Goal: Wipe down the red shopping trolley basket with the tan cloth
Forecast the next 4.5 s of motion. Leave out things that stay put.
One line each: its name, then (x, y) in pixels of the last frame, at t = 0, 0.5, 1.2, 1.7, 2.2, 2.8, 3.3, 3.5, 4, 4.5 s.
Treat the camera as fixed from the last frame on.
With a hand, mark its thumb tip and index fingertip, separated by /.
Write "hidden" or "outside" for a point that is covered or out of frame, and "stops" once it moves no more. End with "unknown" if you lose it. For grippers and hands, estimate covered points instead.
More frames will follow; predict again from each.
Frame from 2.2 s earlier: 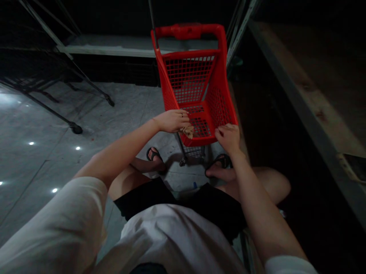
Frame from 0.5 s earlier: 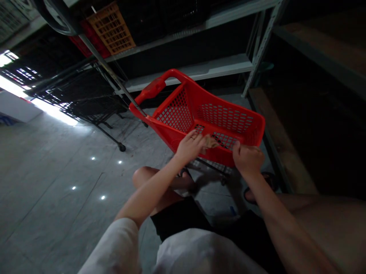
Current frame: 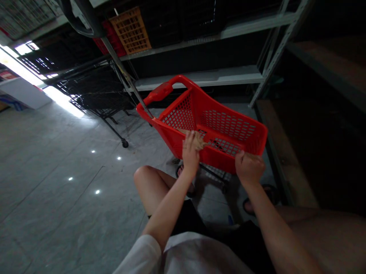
red shopping trolley: (201, 128) (203, 130) (205, 129) (206, 128) (205, 131) (204, 123) (203, 123) (202, 121) (202, 122) (199, 120)
tan cloth: (198, 141) (174, 132) (166, 124) (169, 123) (182, 137) (216, 149) (188, 130) (225, 151) (242, 159) (211, 155)
left hand: (195, 147)/(197, 136) (170, 136)/(171, 131) (157, 129)/(153, 114) (166, 127)/(167, 118) (180, 141)/(180, 137) (213, 156)/(215, 154) (188, 136)/(188, 134) (217, 155)/(220, 155) (225, 155)/(232, 149) (203, 146)/(202, 145)
right hand: (242, 153)/(239, 160) (241, 155)/(239, 163) (241, 157)/(240, 166) (241, 156)/(241, 164) (241, 157)/(240, 164) (239, 154)/(237, 160) (234, 153)/(233, 159) (236, 153)/(232, 159) (240, 158)/(238, 154) (211, 156)/(209, 149)

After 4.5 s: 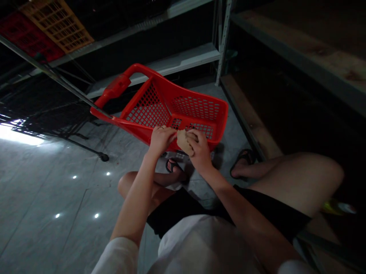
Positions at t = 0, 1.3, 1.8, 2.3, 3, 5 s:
red shopping trolley: (166, 110) (163, 112) (161, 111) (158, 110) (155, 111) (213, 94)
tan cloth: (185, 142) (222, 117) (200, 146) (203, 114) (201, 132) (223, 120)
left hand: (178, 135)/(178, 134) (172, 138)/(173, 138) (183, 146)/(183, 144) (195, 144)/(191, 147) (187, 153)/(183, 156) (198, 150)/(192, 149)
right hand: (186, 143)/(182, 137) (223, 116)/(219, 117) (203, 145)/(198, 144) (208, 114)/(203, 111) (207, 131)/(203, 128) (231, 118)/(226, 117)

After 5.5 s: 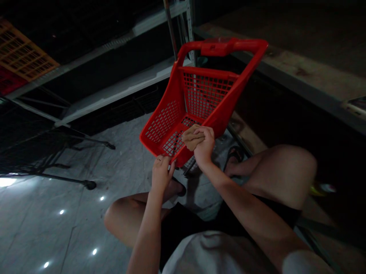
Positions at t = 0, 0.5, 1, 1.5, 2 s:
red shopping trolley: (196, 103) (198, 102) (193, 104) (189, 107) (186, 104)
tan cloth: (193, 138) (206, 124) (204, 123) hidden hidden
left hand: (173, 160)/(173, 161) (174, 158)/(173, 162) (176, 159)/(176, 163) (191, 164)/(192, 165) (171, 159)/(170, 157)
right hand: (198, 136)/(194, 135) (211, 122)/(206, 121) (205, 126)/(201, 125) unknown

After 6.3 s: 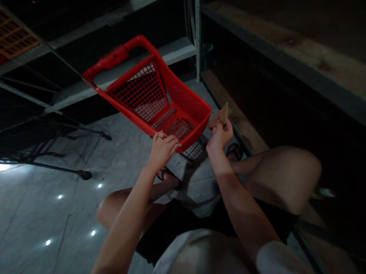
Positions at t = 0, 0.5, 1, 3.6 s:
red shopping trolley: (153, 99) (147, 104) (138, 109) (158, 126)
tan cloth: (220, 117) (206, 124) (194, 139) (168, 165)
left hand: (179, 144)/(179, 145) (180, 144)/(180, 145) (179, 147)/(178, 149) (132, 142)/(138, 148)
right hand: (215, 123)/(217, 117) (201, 129)/(205, 125) (192, 146)/(192, 138) (166, 162)/(168, 157)

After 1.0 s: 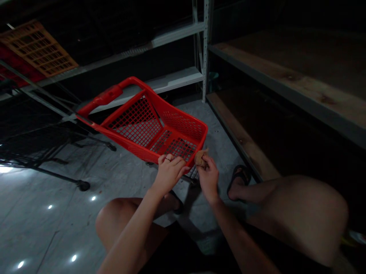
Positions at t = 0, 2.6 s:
red shopping trolley: (150, 126) (167, 143)
tan cloth: (201, 158) (172, 183)
left hand: (186, 166)/(184, 167) (140, 156)/(144, 163)
right hand: (198, 166)/(199, 158) (170, 180)/(172, 175)

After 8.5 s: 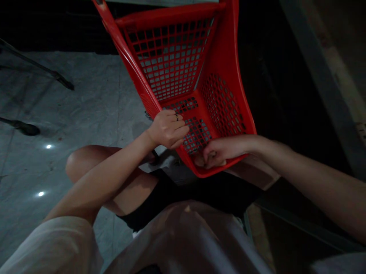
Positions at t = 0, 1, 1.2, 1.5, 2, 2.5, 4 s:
red shopping trolley: (186, 80) (185, 81) (191, 88) (192, 88) (191, 103) (192, 99) (191, 89)
tan cloth: (200, 159) (189, 159) (183, 153) (175, 145) (162, 131) (122, 30) (127, 29)
left hand: (187, 135)/(179, 135) (172, 131)/(177, 132) (168, 129)/(176, 128) (168, 130)/(171, 124) (150, 95)/(128, 56) (124, 84)/(111, 63) (151, 94)/(138, 67)
right hand: (210, 166)/(210, 168) (191, 167)/(190, 168) unknown

